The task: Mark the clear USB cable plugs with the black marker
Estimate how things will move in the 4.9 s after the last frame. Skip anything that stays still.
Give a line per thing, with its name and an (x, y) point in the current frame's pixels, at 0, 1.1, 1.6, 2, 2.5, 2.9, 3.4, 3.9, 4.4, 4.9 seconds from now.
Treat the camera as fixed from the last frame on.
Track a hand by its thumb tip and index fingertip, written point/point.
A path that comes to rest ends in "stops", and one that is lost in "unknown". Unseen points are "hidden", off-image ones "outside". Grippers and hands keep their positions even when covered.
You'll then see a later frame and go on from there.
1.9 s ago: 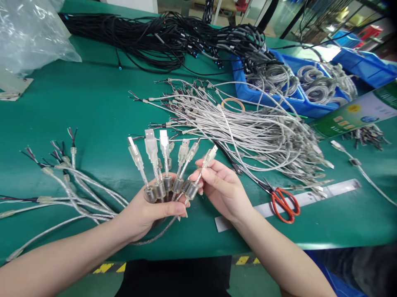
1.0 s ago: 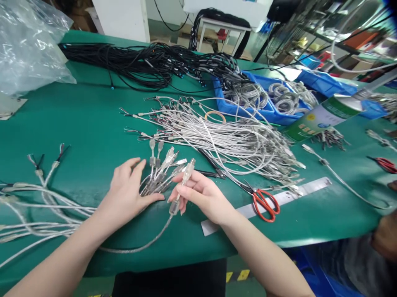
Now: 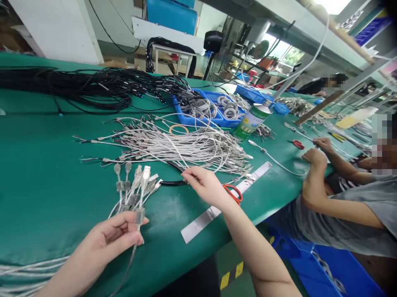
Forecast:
silver USB cable with clear plug: (124, 279) hidden (122, 271) (96, 294) (96, 294) (94, 295) (86, 295) outside (85, 295) (81, 295)
slim metal utility knife: hidden hidden (203, 183) (210, 181) (202, 168) (177, 177) (156, 210) (151, 214) (152, 211) (149, 214)
right hand: (184, 175)/(182, 179) (223, 188)/(222, 186) (204, 182)/(205, 183) (209, 181)/(212, 183) (201, 172)/(197, 160) (179, 182)/(171, 179) (160, 214)/(144, 202) (159, 216)/(142, 203) (159, 213)/(147, 200) (158, 214)/(145, 201)

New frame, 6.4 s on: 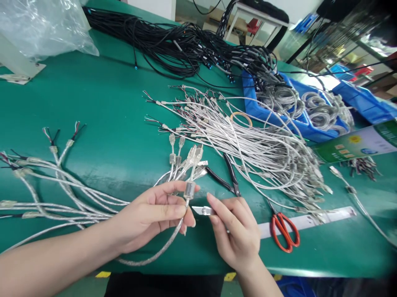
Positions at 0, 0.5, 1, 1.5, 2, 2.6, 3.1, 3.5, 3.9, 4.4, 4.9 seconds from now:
silver USB cable with clear plug: (136, 263) (132, 265) (134, 262) (134, 260) (133, 262) (135, 259) (136, 258) (137, 255) (157, 243) (136, 253) (136, 253)
slim metal utility knife: (208, 211) (214, 208) (205, 212) (204, 209) (204, 210) (206, 212) (205, 209) (206, 206) (221, 218) (234, 203) (248, 198)
left hand: (189, 207)/(196, 190) (190, 209)/(195, 190) (190, 214)/(192, 190) (191, 212)/(188, 190) (191, 214)/(188, 189) (190, 213)/(190, 190) (190, 212)/(190, 189) (190, 207)/(192, 189) (195, 213)/(198, 191) (182, 194)/(175, 183) (192, 196)/(183, 192)
right hand: (215, 214)/(209, 195) (217, 209)/(216, 193) (211, 215)/(206, 196) (211, 212)/(208, 195) (210, 214)/(206, 196) (211, 215)/(208, 197) (209, 213)/(207, 197) (211, 209)/(209, 195) (226, 220)/(221, 200) (233, 207)/(229, 191) (227, 199)/(218, 189)

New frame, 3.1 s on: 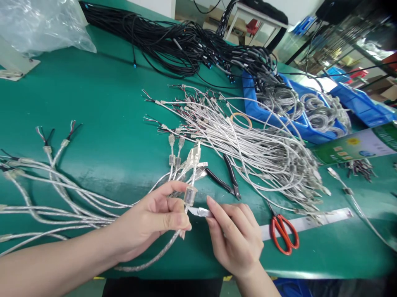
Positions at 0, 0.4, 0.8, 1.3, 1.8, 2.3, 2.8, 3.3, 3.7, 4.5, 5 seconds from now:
small bunch of silver USB cables: (102, 213) (102, 213) (102, 213) (99, 213) (94, 216) stops
silver USB cable with clear plug: (133, 269) (135, 265) (156, 250) (133, 260) stops
silver USB cable with clear plug: hidden hidden hidden hidden (166, 214) (169, 226) (162, 234) (160, 235) stops
slim metal utility knife: (205, 213) (206, 209) (222, 223) (236, 206) (250, 201) (242, 180) (233, 176) (210, 223) (204, 215) stops
left hand: (191, 217)/(190, 192) (191, 212)/(192, 192) (195, 217)/(198, 194) (182, 196)/(174, 185) (192, 200)/(183, 195) (192, 227)/(193, 212) (191, 220)/(190, 203) (192, 213)/(189, 207) (189, 210)/(191, 198) (190, 211)/(190, 188) (192, 213)/(189, 194)
right hand: (210, 216)/(208, 200) (211, 212)/(209, 198) (227, 224)/(223, 204) (234, 210)/(230, 194) (228, 202)/(218, 192) (222, 177)/(217, 194) (222, 181)/(212, 180) (208, 227)/(206, 204) (201, 219)/(200, 200) (204, 218)/(204, 201) (206, 215)/(208, 202)

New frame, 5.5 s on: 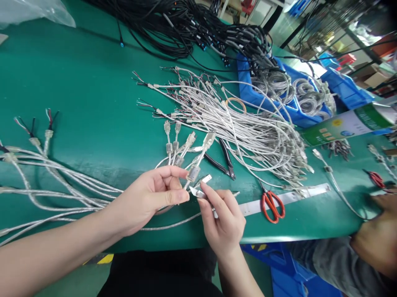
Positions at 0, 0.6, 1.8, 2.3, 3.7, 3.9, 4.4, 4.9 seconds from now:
silver USB cable with clear plug: (163, 211) (161, 213) (163, 213) (179, 224) (162, 218) stops
silver USB cable with clear plug: hidden hidden hidden (183, 196) (176, 198) (175, 195) (167, 210) (172, 214)
slim metal utility knife: (203, 196) (203, 195) (202, 192) (268, 206) hidden (201, 211) (202, 229) (234, 172)
left hand: (196, 192)/(186, 176) (196, 195)/(186, 181) (195, 193)/(183, 182) (201, 224)/(205, 221) (192, 194)/(188, 193) (190, 191)/(187, 186) (192, 192)/(188, 179) (194, 198)/(197, 187)
right hand: (202, 199)/(202, 184) (201, 198)/(200, 183) (201, 194)/(200, 182) (245, 197)/(246, 183) unknown

